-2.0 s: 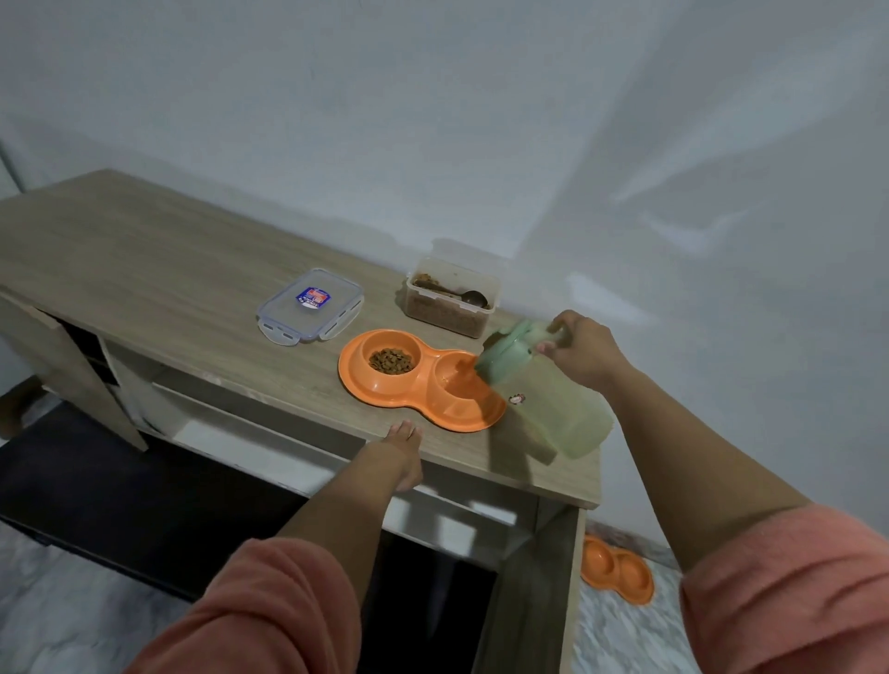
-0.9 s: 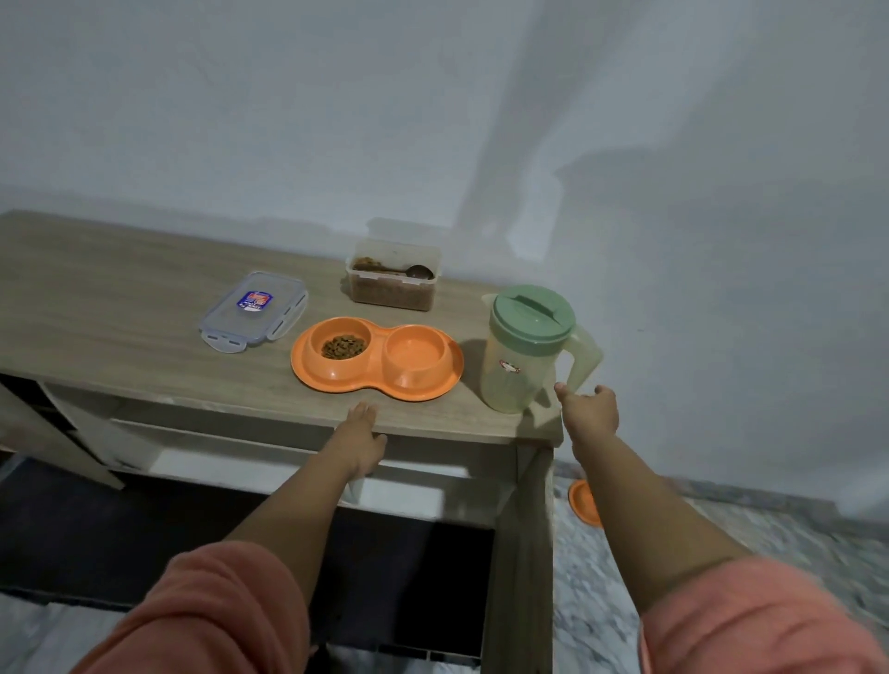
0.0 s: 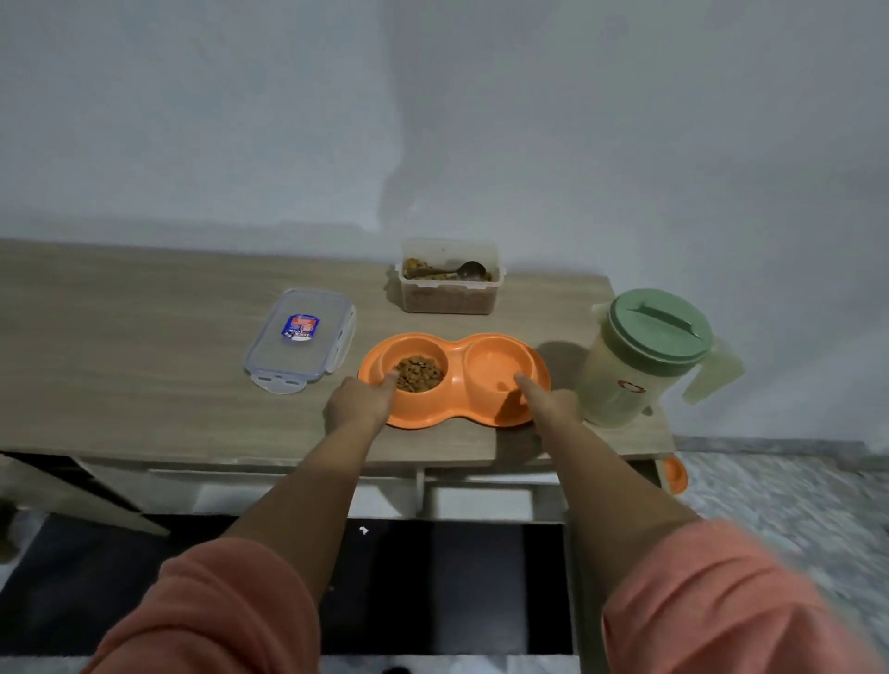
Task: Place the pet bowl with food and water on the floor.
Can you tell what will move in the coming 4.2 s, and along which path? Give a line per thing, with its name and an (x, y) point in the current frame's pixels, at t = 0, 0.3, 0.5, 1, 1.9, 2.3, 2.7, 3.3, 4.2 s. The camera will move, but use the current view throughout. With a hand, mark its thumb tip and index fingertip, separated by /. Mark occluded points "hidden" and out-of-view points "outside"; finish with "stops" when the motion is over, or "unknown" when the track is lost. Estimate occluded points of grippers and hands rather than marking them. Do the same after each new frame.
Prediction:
orange double pet bowl: (454, 378) (450, 378) (453, 392) (500, 467) outside outside outside outside (701, 428)
left hand: (392, 367)/(364, 395) (392, 370)/(373, 394) (390, 376)/(375, 399) (428, 443)/(407, 455) (858, 607)/(786, 598) outside/(865, 521) outside (867, 357)/(820, 367) (668, 432)/(652, 438)
right hand: (513, 373)/(536, 402) (511, 383)/(537, 405) (516, 403)/(535, 427) (588, 490)/(610, 515) outside outside outside outside (742, 434)/(740, 444)

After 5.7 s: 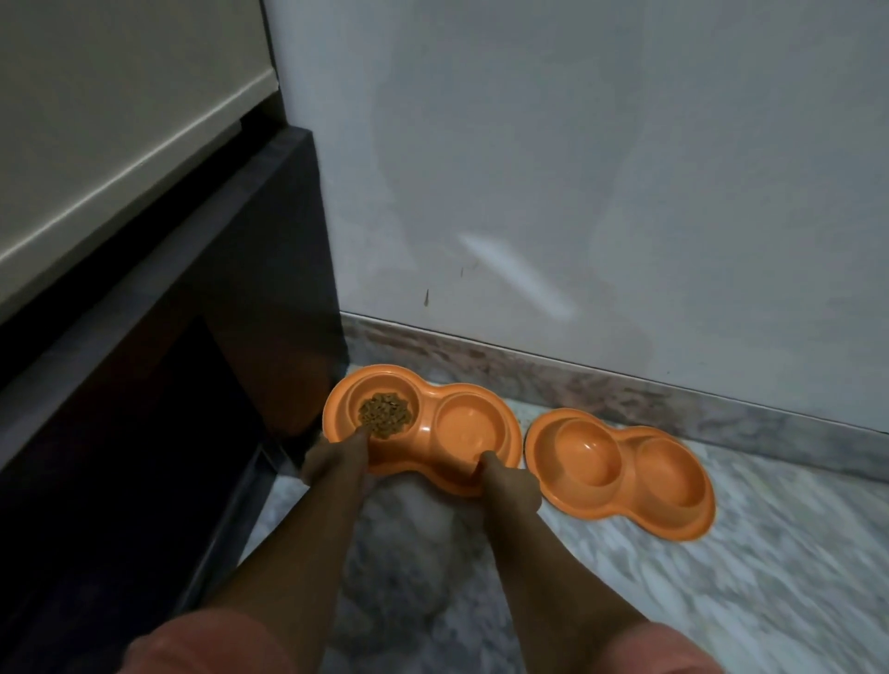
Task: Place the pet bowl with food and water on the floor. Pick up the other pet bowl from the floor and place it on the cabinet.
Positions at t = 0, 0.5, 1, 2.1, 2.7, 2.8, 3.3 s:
orange double pet bowl: (424, 427) (421, 428) (384, 413) stops
orange double pet bowl: (621, 471) (621, 471) (621, 471) (660, 473) hidden hidden hidden
left hand: (366, 426)/(340, 449) (369, 424)/(341, 456) (456, 427)/(441, 456) (607, 459)/(547, 468) unknown
right hand: (487, 451)/(500, 475) (479, 456)/(491, 477) (608, 440)/(609, 467) (724, 506)/(722, 535) unknown

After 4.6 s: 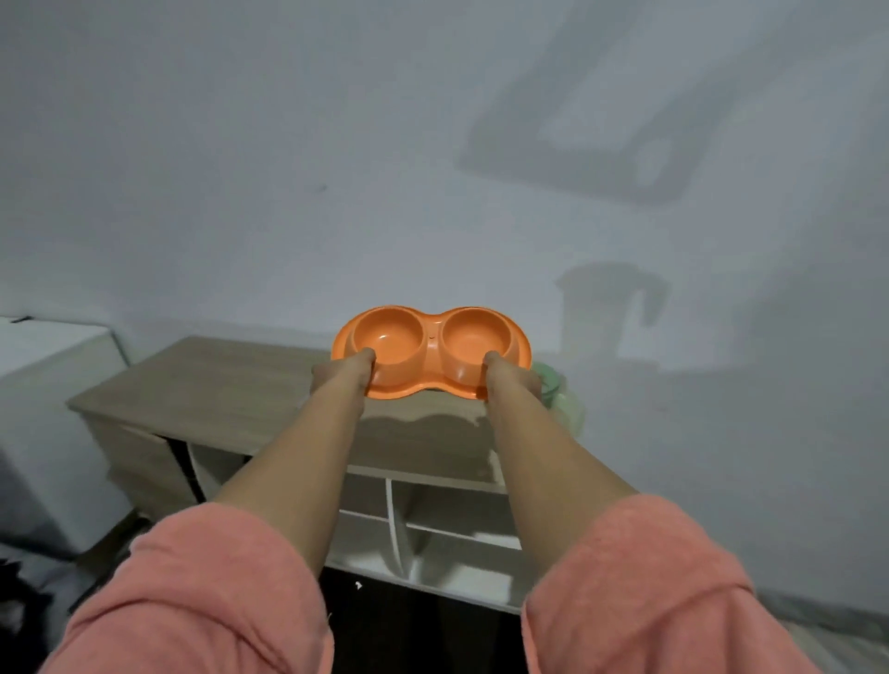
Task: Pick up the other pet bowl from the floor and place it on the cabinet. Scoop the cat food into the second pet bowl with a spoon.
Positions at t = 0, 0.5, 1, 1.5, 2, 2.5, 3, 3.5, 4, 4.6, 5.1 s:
orange double pet bowl: (432, 350) (412, 387) (418, 427) (421, 432) stops
clear plastic cat food container: hidden (424, 348) (424, 348) (424, 348) (424, 348) (422, 348) (408, 340) (368, 345) (363, 352) (360, 342) (354, 339)
metal spoon: hidden hidden (438, 367) (438, 367) (438, 367) (438, 367) (438, 367) (438, 367) (400, 387) (439, 350) (451, 374)
left hand: (368, 357)/(347, 373) (359, 388)/(343, 401) (376, 423)/(364, 439) (381, 426)/(366, 445) (389, 374)/(387, 392) (402, 359)/(406, 368) (390, 342)/(396, 351) (369, 344)/(372, 351) (357, 347)/(368, 354) (348, 332)/(356, 344) (342, 339)/(337, 345)
right hand: (477, 356)/(494, 376) (444, 391)/(478, 399) (451, 424)/(480, 437) (451, 427)/(478, 446) (455, 378)/(475, 390) (459, 363)/(461, 374) (451, 371)/(448, 374) (424, 371)/(415, 373) (371, 346)/(361, 341) (400, 306)/(402, 313) (434, 340)/(421, 342)

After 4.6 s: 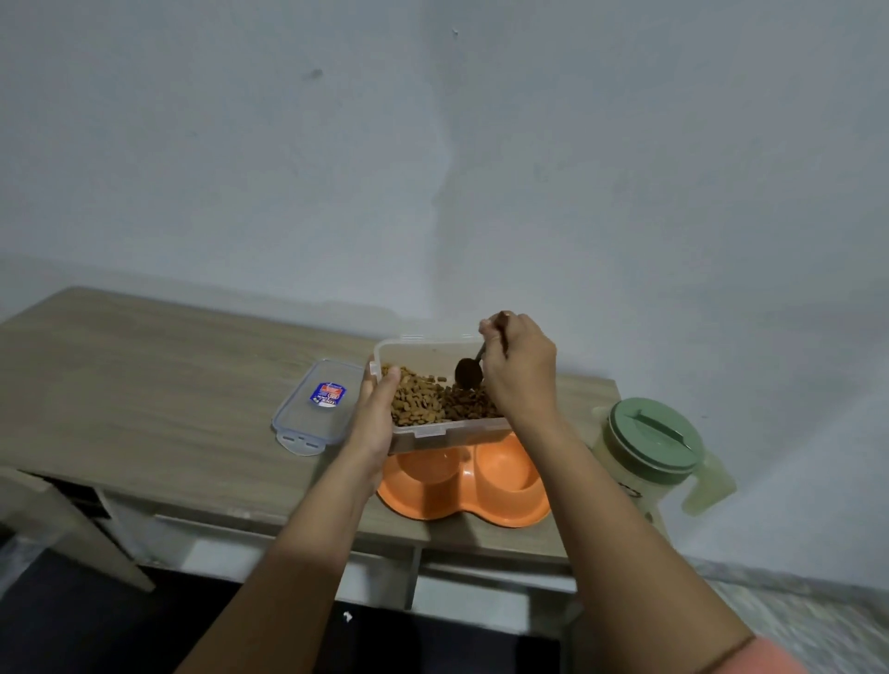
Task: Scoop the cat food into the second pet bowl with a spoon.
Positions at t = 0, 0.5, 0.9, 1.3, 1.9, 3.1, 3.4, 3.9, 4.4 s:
clear plastic cat food container: (439, 393) (431, 390) (388, 408) (345, 413) (343, 419) (363, 418) (359, 421) (346, 424) (341, 423)
metal spoon: (482, 352) (491, 380) (448, 396) (442, 383) (472, 411) (406, 409) (411, 410) (435, 398) (484, 410)
left hand: (401, 360)/(387, 359) (389, 371)/(360, 362) (344, 417)/(314, 409) (308, 439)/(267, 437) (315, 441)/(268, 448) (328, 427)/(279, 419) (323, 429)/(276, 420) (314, 445)/(268, 444) (310, 452)/(266, 456)
right hand: (489, 320)/(484, 328) (521, 367)/(505, 371) (487, 393)/(475, 387) (478, 383)/(470, 377) (477, 381)/(467, 396) (424, 388)/(416, 397) (427, 394)/(417, 401) (457, 391)/(447, 390) (516, 405)/(503, 408)

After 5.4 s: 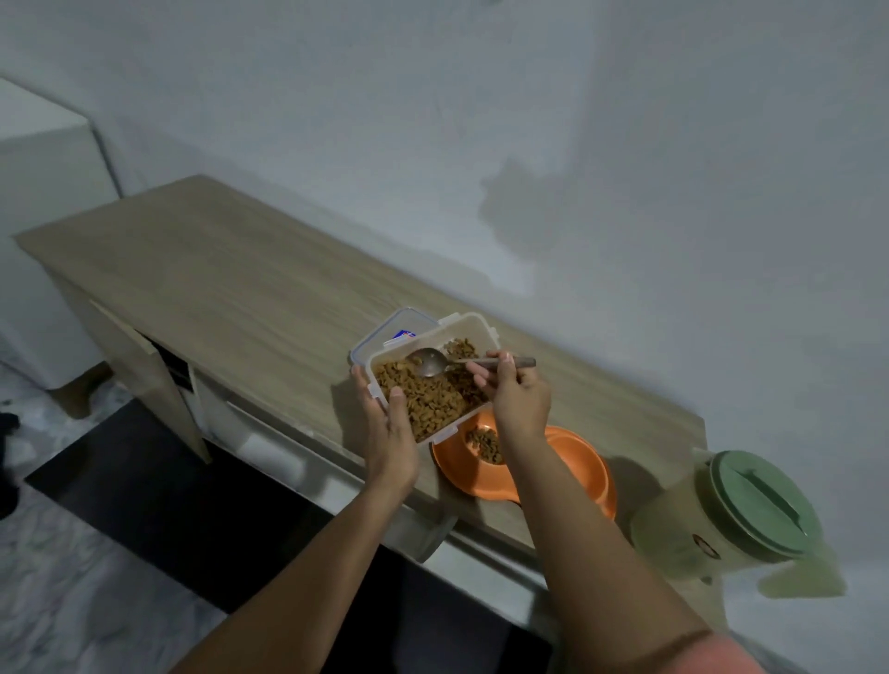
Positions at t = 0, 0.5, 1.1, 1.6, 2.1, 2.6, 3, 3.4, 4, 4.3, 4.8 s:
clear plastic cat food container: (432, 378) (437, 381) (425, 370) (429, 363) (426, 354) (426, 353) (428, 356) (472, 373) (559, 369) (561, 353) (555, 350)
metal spoon: (469, 361) (476, 376) (527, 384) (551, 426) (489, 349) (424, 367) (559, 350) stops
left hand: (395, 384)/(355, 358) (396, 383)/(356, 359) (389, 379)/(356, 364) (394, 370)/(362, 358) (390, 350)/(364, 338) (388, 331)/(367, 319) (397, 329)/(394, 329) (436, 340)/(440, 342) (515, 337)/(507, 322) (523, 324)/(514, 313) (518, 324)/(512, 315)
right hand: (503, 356)/(485, 357) (510, 371)/(494, 373) (567, 391)/(561, 387) (574, 414)/(559, 416) (488, 361)/(479, 337) (426, 375)/(422, 333) (480, 361)/(504, 337) (551, 390)/(530, 400) (633, 397)/(615, 400) (627, 375)/(609, 383) (610, 368)/(595, 376)

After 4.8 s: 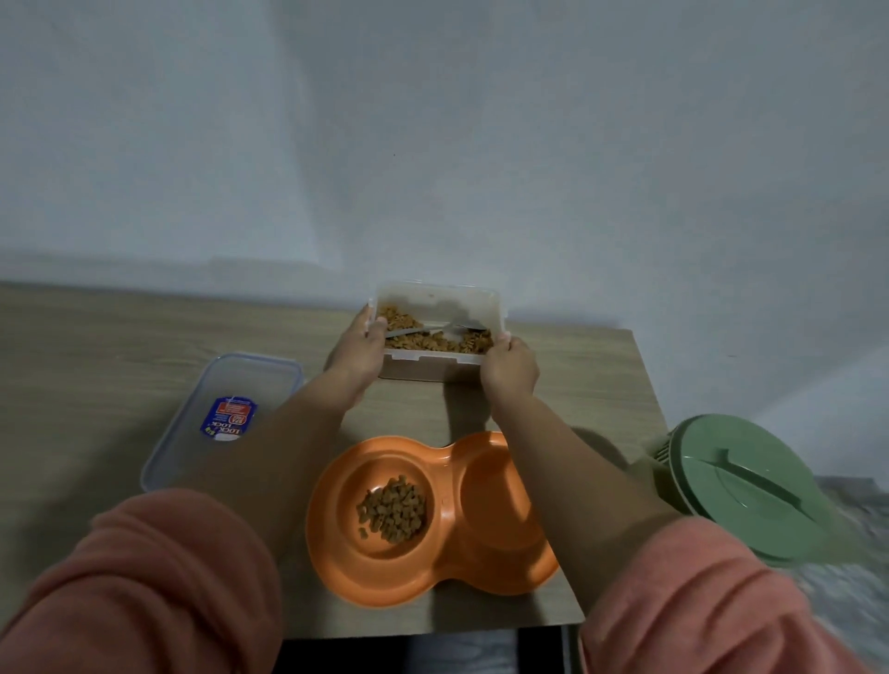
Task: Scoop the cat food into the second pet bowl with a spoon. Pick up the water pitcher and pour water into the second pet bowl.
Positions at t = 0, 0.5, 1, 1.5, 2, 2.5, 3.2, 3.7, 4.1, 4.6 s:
green lidded water pitcher: (728, 493) (728, 493) (728, 493) (728, 493) (728, 493) (691, 505) (641, 498) (644, 489) (648, 476) (653, 467)
left hand: (380, 317)/(372, 302) (360, 294)/(338, 295) (400, 320)/(388, 310) (505, 497)/(470, 448) (510, 658)/(485, 599) (489, 670)/(471, 582) outside/(468, 578) outside/(470, 580) outside/(472, 580) outside/(472, 582)
right hand: (510, 332)/(499, 344) (527, 322)/(544, 328) (658, 321)/(651, 323) outside/(842, 460) (850, 596)/(854, 521) (794, 541)/(798, 509) (692, 478)/(667, 431) (678, 460)/(640, 412) (686, 444)/(644, 392) (687, 431)/(636, 382)

